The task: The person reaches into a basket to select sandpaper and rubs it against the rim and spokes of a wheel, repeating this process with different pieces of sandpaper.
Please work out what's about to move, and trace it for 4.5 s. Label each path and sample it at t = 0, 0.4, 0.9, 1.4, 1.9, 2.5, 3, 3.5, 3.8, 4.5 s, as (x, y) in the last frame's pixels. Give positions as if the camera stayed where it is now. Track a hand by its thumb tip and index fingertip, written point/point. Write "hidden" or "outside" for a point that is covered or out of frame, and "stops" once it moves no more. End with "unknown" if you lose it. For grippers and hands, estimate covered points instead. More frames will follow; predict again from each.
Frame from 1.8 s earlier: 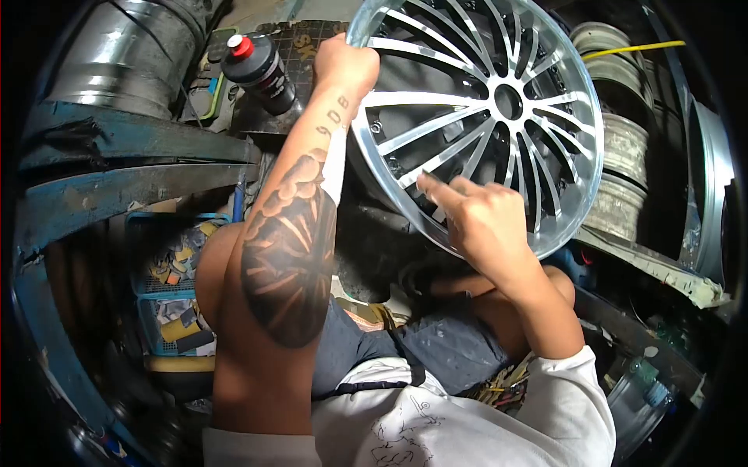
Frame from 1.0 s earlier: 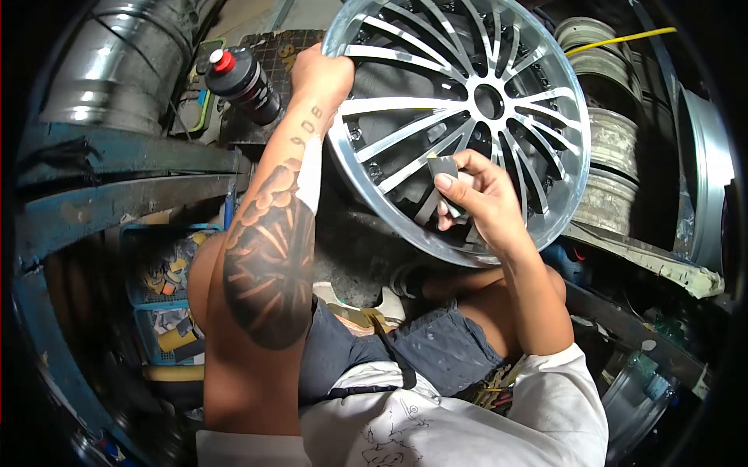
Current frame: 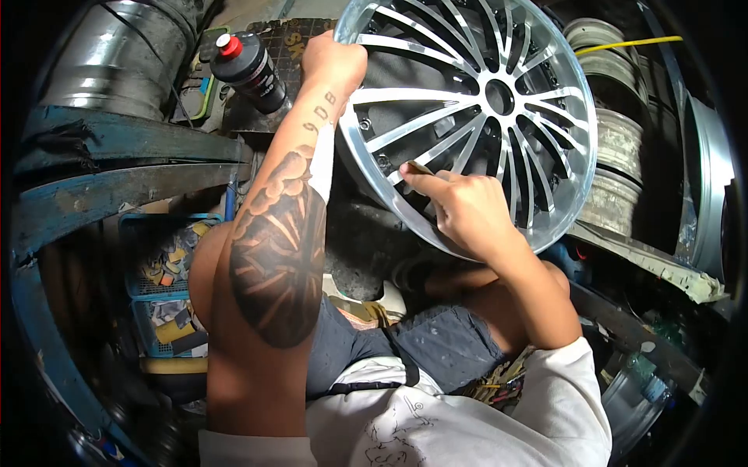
folded gray and yellow sandpaper: (418, 169) (409, 182) (409, 185) (412, 177) (418, 167) (483, 166) (491, 165) (425, 168) (408, 167) (402, 175)
left hand: (351, 55)/(359, 47) (350, 52)/(359, 43) (348, 51)/(356, 41) (350, 52)/(358, 44) (349, 52)/(359, 42) (352, 60)/(350, 46) (355, 78)/(354, 77) (363, 98)/(362, 89) (350, 93)/(365, 80) (324, 93)/(356, 84)
right hand: (436, 200)/(407, 174) (433, 212)/(412, 190) (426, 206)/(400, 178) (435, 210)/(407, 184) (436, 197)/(411, 171) (471, 176)/(465, 153) (477, 178)/(470, 186) (437, 202)/(423, 175) (427, 200)/(406, 170) (420, 205)/(406, 179)

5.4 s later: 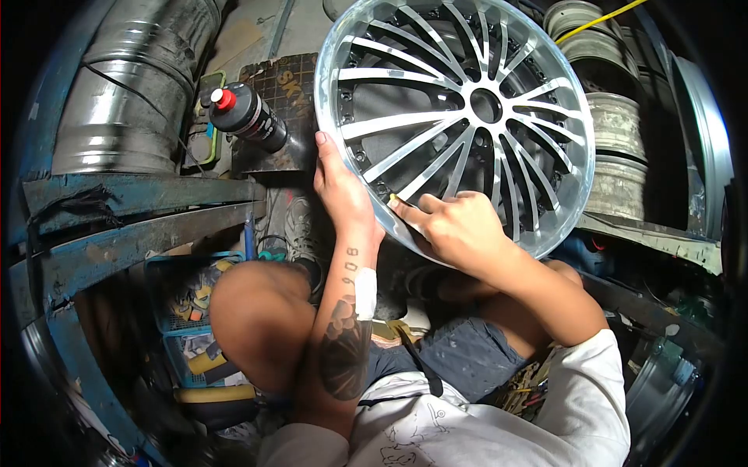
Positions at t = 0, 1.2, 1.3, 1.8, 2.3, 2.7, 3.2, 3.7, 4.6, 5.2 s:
folded gray and yellow sandpaper: (395, 201) (396, 199) (410, 207) (407, 203) (396, 195) (398, 196) (447, 177) (451, 184) (414, 204) (420, 184)
right hand: (421, 227)/(401, 205) (422, 228)/(401, 205) (427, 234)/(406, 209) (430, 227)/(411, 204) (418, 224)/(399, 198) (419, 223)/(402, 202) (449, 201)/(445, 184) (443, 211)/(451, 207) (433, 215)/(421, 202) (434, 208)/(417, 194)

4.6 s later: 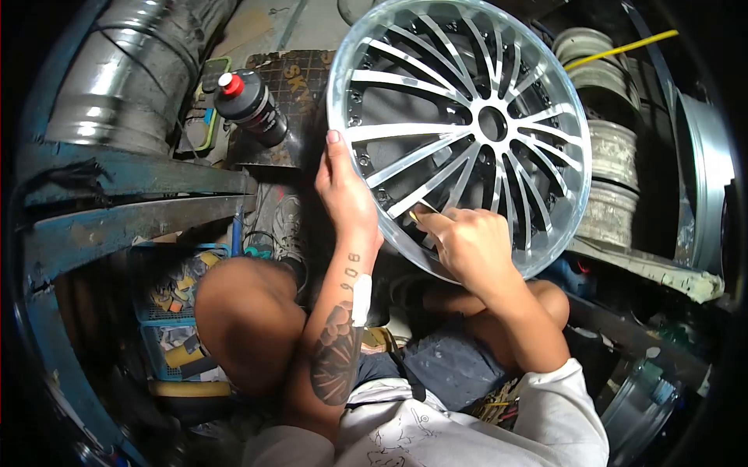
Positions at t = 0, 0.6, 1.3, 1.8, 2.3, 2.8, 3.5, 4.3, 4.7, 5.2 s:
folded gray and yellow sandpaper: (415, 215) (423, 195) (424, 202) (424, 199) (427, 194) (428, 197) (451, 206) (425, 198) stops
right hand: (433, 227)/(422, 213) (434, 221)/(419, 205) (439, 223)/(419, 204) (438, 227)/(421, 208) (440, 221)/(423, 205) (439, 225)/(430, 211) (442, 217)/(450, 198) (431, 226)/(425, 204) (434, 214)/(420, 198) (436, 220)/(420, 200)

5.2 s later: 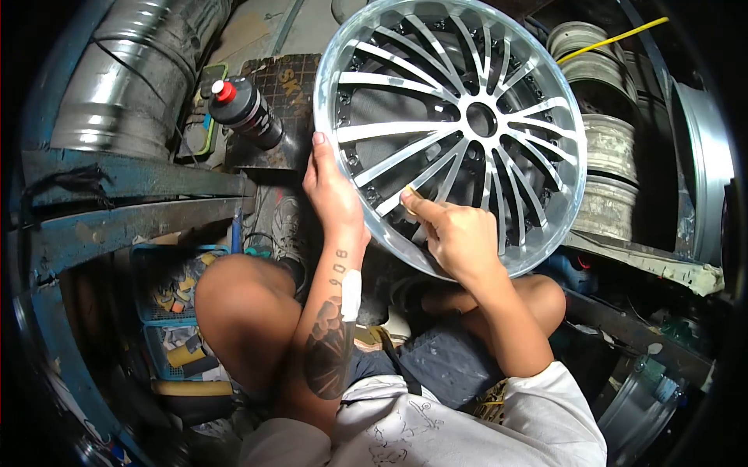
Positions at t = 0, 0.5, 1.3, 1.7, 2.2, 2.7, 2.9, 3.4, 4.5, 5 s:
folded gray and yellow sandpaper: (410, 190) (401, 191) (387, 213) (387, 210) (391, 209) stops
right hand: (424, 216)/(407, 197) (412, 219)/(403, 197) (414, 225)/(386, 204) (416, 225)/(389, 207) (419, 226)/(388, 204) (424, 228)/(394, 207) (420, 228)/(391, 207) (421, 228)/(383, 206) (421, 233)/(388, 212) (425, 229)/(388, 204)

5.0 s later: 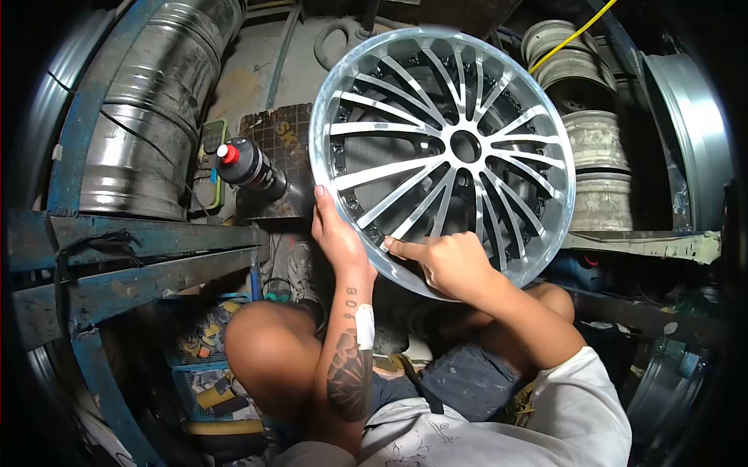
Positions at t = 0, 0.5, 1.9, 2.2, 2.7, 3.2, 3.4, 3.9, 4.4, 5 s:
folded gray and yellow sandpaper: (392, 242) (388, 244) (464, 216) (431, 215) (391, 236) (388, 240) (387, 243) (395, 245) (389, 243) (396, 235)
right hand: (425, 259)/(389, 242) (424, 263)/(388, 246) (453, 218)/(436, 212) (434, 238)/(435, 222) (417, 258)/(391, 236) (412, 262)/(389, 243) (411, 265)/(394, 248) (423, 266)/(402, 248) (413, 264)/(390, 246) (424, 257)/(398, 240)

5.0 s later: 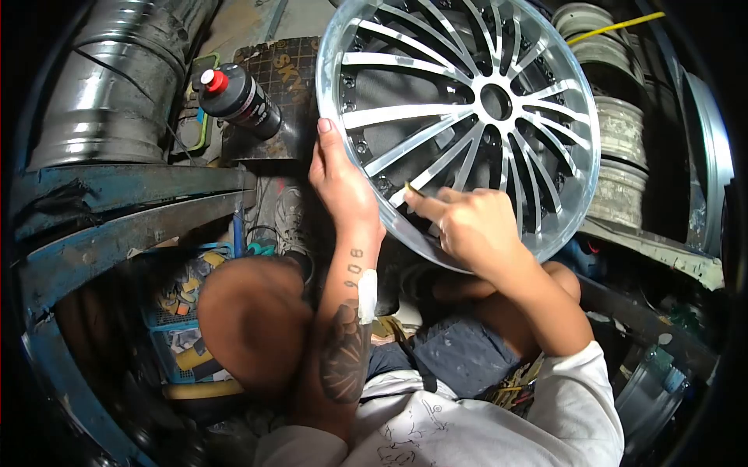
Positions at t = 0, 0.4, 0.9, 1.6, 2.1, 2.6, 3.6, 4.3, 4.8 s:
folded gray and yellow sandpaper: (411, 188) (417, 183) (424, 191) (418, 180) (422, 182) (469, 186) (462, 182) (435, 183) (416, 201)
left hand: (319, 119)/(341, 108) (319, 121)/(343, 111) (321, 122)/(350, 110) (317, 121)/(341, 108) (319, 122)/(345, 110) (317, 120)/(341, 109) (316, 121)/(351, 114) (319, 121)/(355, 118) (321, 121)/(345, 109)
right hand: (442, 218)/(413, 195) (442, 214)/(409, 187) (446, 223)/(427, 196) (439, 209)/(411, 188) (441, 209)/(418, 189) (455, 199)/(467, 195) (441, 203)/(439, 178) (445, 207)/(427, 191) (427, 224)/(413, 209)

